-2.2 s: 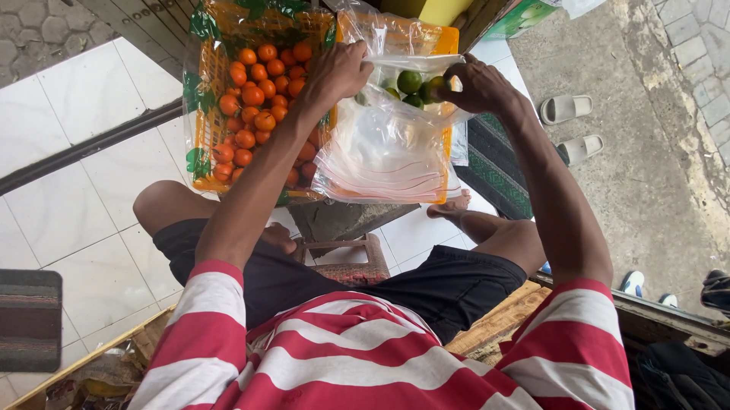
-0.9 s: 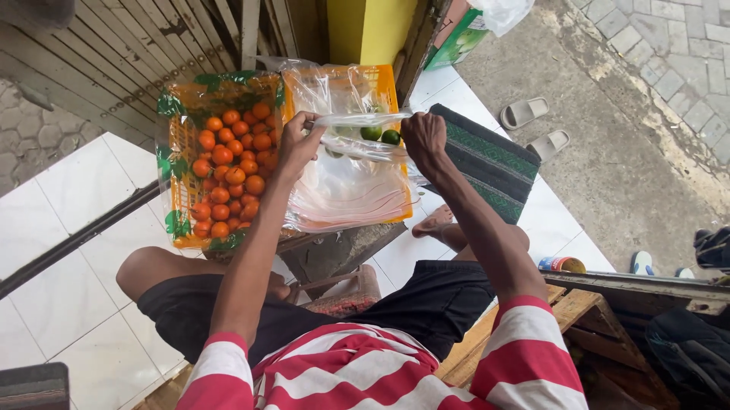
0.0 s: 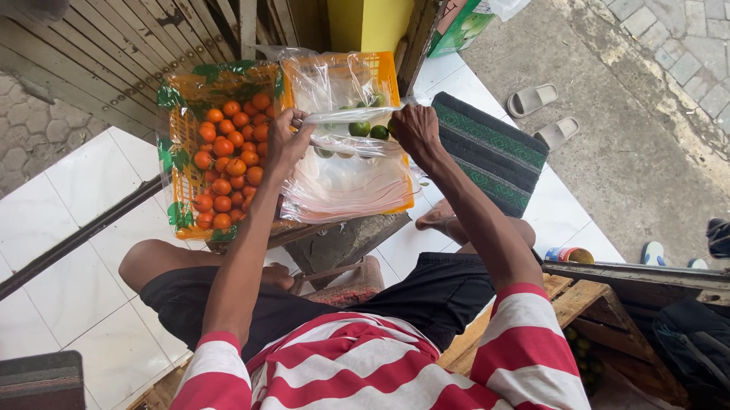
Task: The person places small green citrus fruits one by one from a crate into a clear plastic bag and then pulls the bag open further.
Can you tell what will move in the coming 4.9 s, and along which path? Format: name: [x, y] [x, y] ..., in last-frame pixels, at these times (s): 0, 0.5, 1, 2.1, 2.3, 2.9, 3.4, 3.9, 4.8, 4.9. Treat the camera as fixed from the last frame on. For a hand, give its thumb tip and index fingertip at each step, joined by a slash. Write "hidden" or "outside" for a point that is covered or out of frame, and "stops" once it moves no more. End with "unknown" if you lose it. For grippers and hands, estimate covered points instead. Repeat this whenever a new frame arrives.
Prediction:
clear plastic bag of green citrus fruits: [354, 130] [346, 128] [346, 139] [354, 151] stops
left hand: [312, 121]/[307, 119] [306, 118]/[303, 118] [320, 140]/[311, 140] [330, 150]/[319, 146] [329, 157]/[321, 145] [332, 159]/[319, 155] [313, 161]/[306, 159] [302, 163]/[299, 164] [311, 170]/[307, 169] [303, 165]/[303, 168]
right hand: [399, 134]/[406, 127] [387, 132]/[398, 121] [380, 138]/[388, 127] [381, 137]/[388, 133] [386, 126]/[386, 134] [382, 147]/[390, 138] [395, 138]/[399, 127] [401, 140]/[401, 128] [400, 146]/[404, 138] [398, 144]/[403, 137]

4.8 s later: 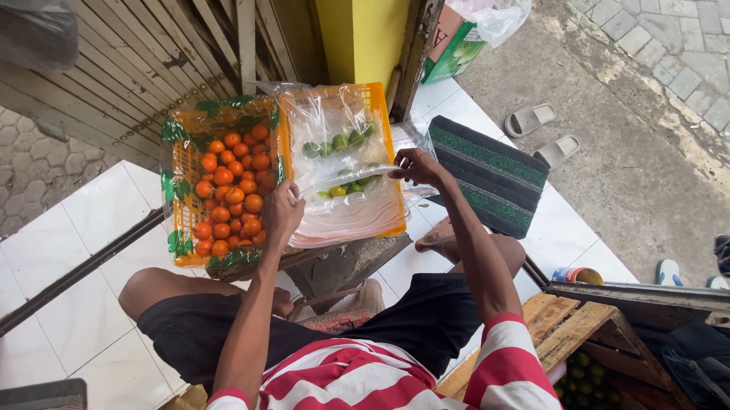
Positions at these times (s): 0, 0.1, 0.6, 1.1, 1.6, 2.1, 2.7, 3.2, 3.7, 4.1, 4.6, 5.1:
left hand: [303, 200]/[299, 199] [296, 196]/[295, 198] [305, 195]/[295, 195] [310, 194]/[305, 197] [314, 194]/[305, 194] [299, 195]/[295, 195] [295, 190]/[287, 185] [300, 183]/[288, 179] [308, 186]/[300, 187] [302, 183]/[296, 181] [304, 194]/[295, 195] [296, 195]/[291, 190]
right hand: [391, 174]/[395, 167] [390, 172]/[394, 165] [387, 171]/[394, 173] [392, 178]/[394, 172] [394, 171]/[404, 167] [404, 172]/[406, 170] [408, 179]/[412, 165] [390, 182]/[399, 181] [398, 180]/[403, 175] [395, 182]/[401, 175] [400, 177]/[407, 177] [415, 175]/[417, 159]

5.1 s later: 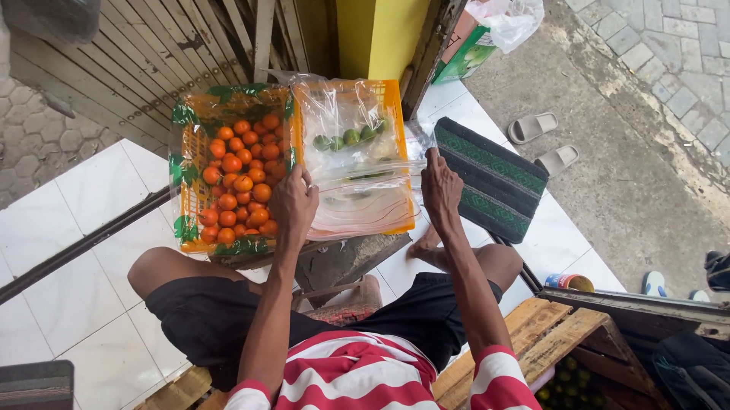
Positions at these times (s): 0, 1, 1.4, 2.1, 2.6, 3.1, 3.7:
left hand: [311, 189]/[306, 184] [304, 175]/[298, 177] [313, 191]/[310, 185] [336, 233]/[329, 223] [325, 217]/[322, 203] [310, 193]/[306, 189] [312, 196]/[309, 197]
right hand: [428, 176]/[431, 161] [418, 179]/[420, 171] [408, 190]/[406, 187] [414, 175]/[418, 175] [419, 171]/[418, 170] [415, 166]/[414, 165] [411, 191]/[420, 192]

